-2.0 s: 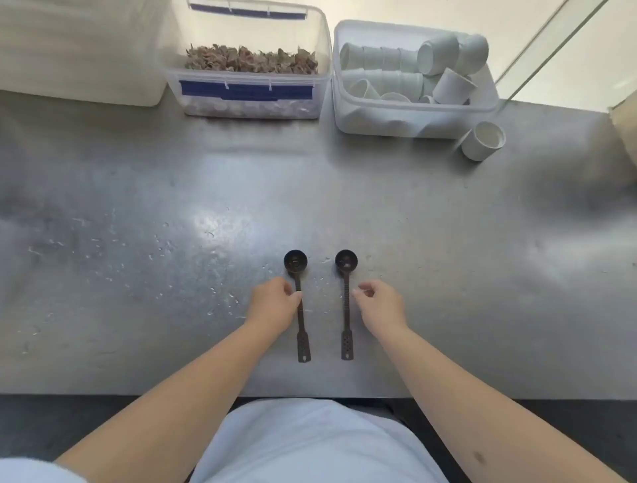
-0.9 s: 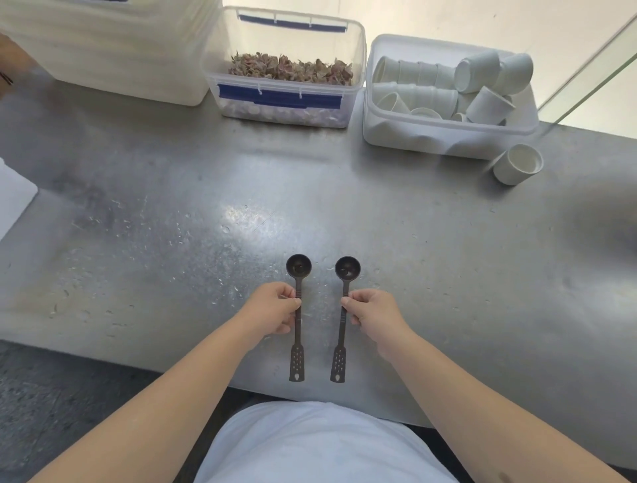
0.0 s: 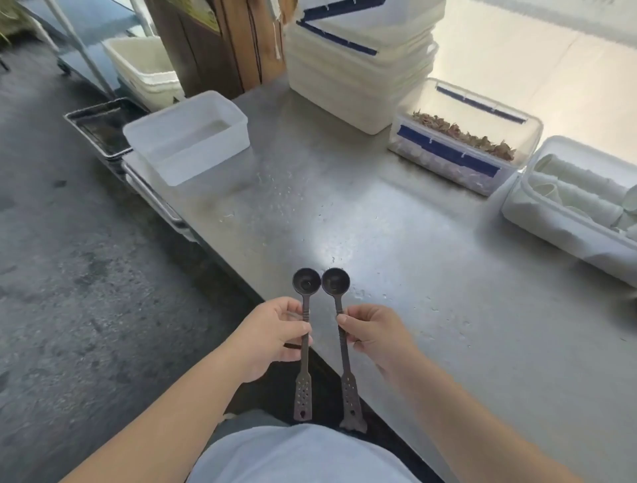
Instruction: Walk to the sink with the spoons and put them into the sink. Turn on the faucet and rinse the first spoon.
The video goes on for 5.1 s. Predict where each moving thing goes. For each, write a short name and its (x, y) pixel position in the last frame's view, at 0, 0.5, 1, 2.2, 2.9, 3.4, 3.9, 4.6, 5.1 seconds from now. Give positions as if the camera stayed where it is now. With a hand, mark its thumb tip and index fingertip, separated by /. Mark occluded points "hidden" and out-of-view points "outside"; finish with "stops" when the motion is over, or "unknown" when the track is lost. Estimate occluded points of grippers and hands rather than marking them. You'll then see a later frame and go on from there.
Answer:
dark brown long-handled measuring spoon: (343, 347) (97, 358) outside outside hidden outside outside outside outside
dark brown long-handled measuring spoon: (306, 344) (65, 370) outside outside hidden outside outside outside outside
left hand: (312, 325)/(312, 317) (69, 346)/(70, 338) outside outside unknown
right hand: (336, 318)/(333, 326) (106, 328)/(95, 343) outside outside outside outside outside outside unknown

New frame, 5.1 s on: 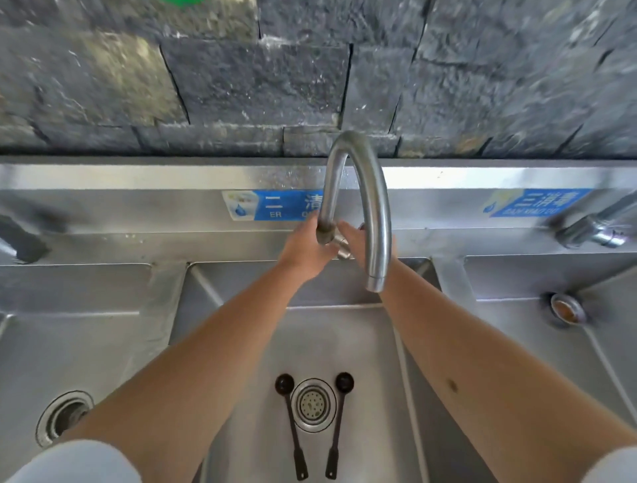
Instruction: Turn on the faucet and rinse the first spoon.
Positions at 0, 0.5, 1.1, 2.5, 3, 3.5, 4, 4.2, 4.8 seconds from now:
dark brown long-handled measuring spoon: (338, 423) (338, 423) (338, 423) (335, 425) (356, 473) outside (392, 452) (390, 430) (373, 350)
steel faucet lever handle: (348, 246) (352, 240) (355, 243) (349, 259) stops
left hand: (342, 244)/(328, 220) (337, 238)/(329, 227) (338, 239)/(332, 224) (333, 436)/(344, 432) (349, 416)/(355, 409) (361, 399)/(371, 396) (358, 367)/(370, 353) (372, 366)/(380, 359) (363, 316)/(371, 305)
right hand: (349, 229)/(347, 239) (355, 233)/(353, 238) (356, 236)/(351, 244) (336, 420)/(335, 423) (351, 455)/(341, 452) (382, 467)/outside (374, 423)/(369, 435) (372, 400)/(360, 402) (361, 335)/(349, 326)

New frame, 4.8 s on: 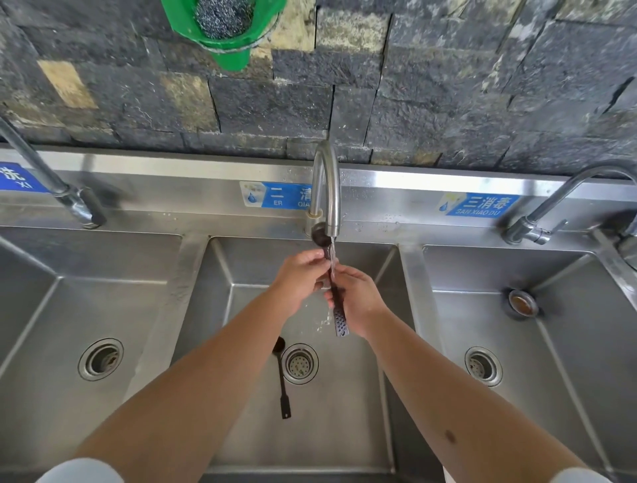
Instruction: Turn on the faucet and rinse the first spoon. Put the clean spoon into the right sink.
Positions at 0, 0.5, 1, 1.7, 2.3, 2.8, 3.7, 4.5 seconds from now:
dark brown long-handled measuring spoon: (331, 279) (323, 252) (337, 349) (334, 315) (324, 246) (329, 274) (368, 388) (521, 385)
left hand: (330, 265)/(336, 256) (319, 237)/(328, 230) (329, 309)/(330, 296) (333, 291)/(339, 285) (322, 240)/(330, 235) (330, 266)/(339, 259) (367, 381)/(374, 377) (508, 378)/(528, 380)
right hand: (328, 277)/(321, 272) (324, 257)/(314, 253) (334, 348)/(325, 346) (331, 316)/(322, 314) (318, 246)/(313, 245) (328, 274)/(320, 271) (369, 389)/(366, 398) (510, 388)/(513, 393)

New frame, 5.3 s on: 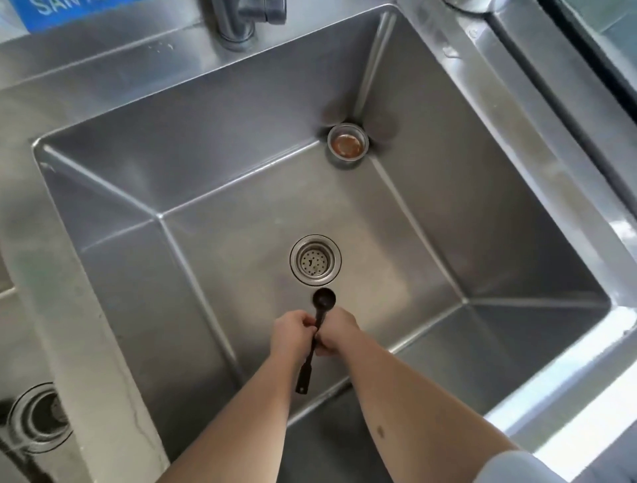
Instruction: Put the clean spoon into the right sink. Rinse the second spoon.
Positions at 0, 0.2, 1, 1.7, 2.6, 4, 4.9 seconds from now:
dark brown long-handled measuring spoon: (314, 340) (313, 338) (291, 355) stops
dark brown long-handled measuring spoon: (18, 458) (18, 458) (18, 458) (15, 456) outside outside outside
left hand: (313, 332)/(317, 328) (309, 318)/(305, 307) outside outside outside outside outside
right hand: (324, 339)/(318, 334) (317, 332)/(323, 334) outside outside/(11, 458) outside outside outside

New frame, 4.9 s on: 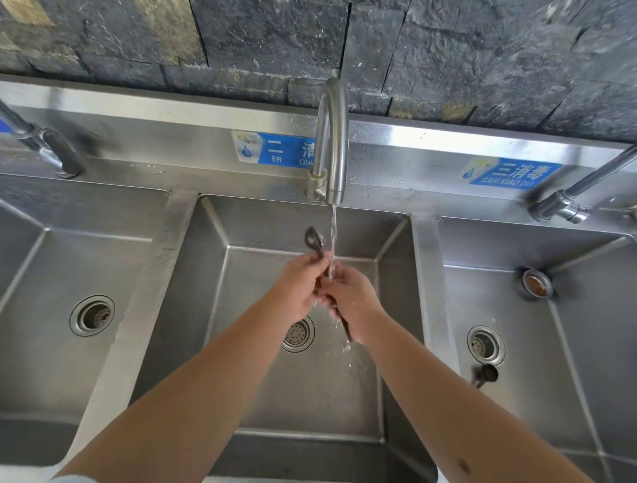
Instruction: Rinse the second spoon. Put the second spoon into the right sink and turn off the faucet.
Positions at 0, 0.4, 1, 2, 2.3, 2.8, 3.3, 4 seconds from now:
dark brown long-handled measuring spoon: (329, 286) (336, 361) (331, 279) (347, 357) (398, 387) (528, 361) (474, 363) (482, 361)
left hand: (330, 261)/(337, 264) (327, 319)/(336, 313) (328, 263)/(339, 259) (351, 333)/(348, 332) (391, 364)/(398, 360) (500, 344)/(507, 340) (456, 360)/(458, 354) (471, 352)/(457, 342)
right hand: (323, 284)/(319, 285) (329, 354)/(324, 357) (327, 278)/(317, 269) (344, 347)/(337, 353) (381, 371)/(380, 378) (500, 359)/(498, 369) (461, 365)/(458, 372) (474, 365)/(474, 371)

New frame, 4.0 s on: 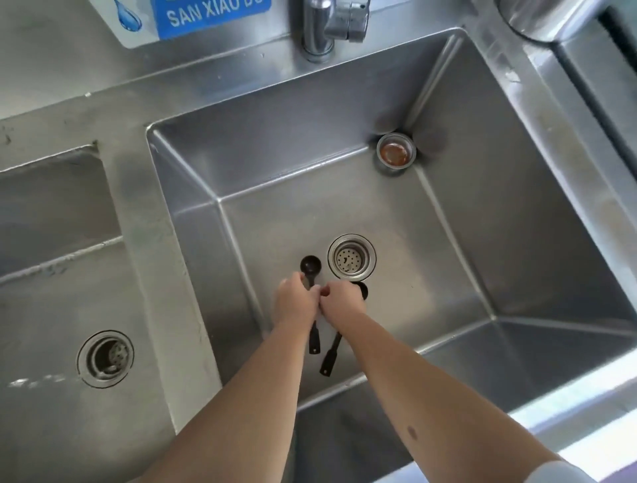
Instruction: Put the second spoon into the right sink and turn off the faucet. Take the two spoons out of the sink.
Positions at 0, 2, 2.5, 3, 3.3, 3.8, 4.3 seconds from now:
dark brown long-handled measuring spoon: (313, 304) hidden hidden (283, 324) (283, 324) (283, 324) (315, 311)
left hand: (317, 285)/(304, 278) outside outside outside outside outside/(159, 373) (315, 322)/(309, 315)

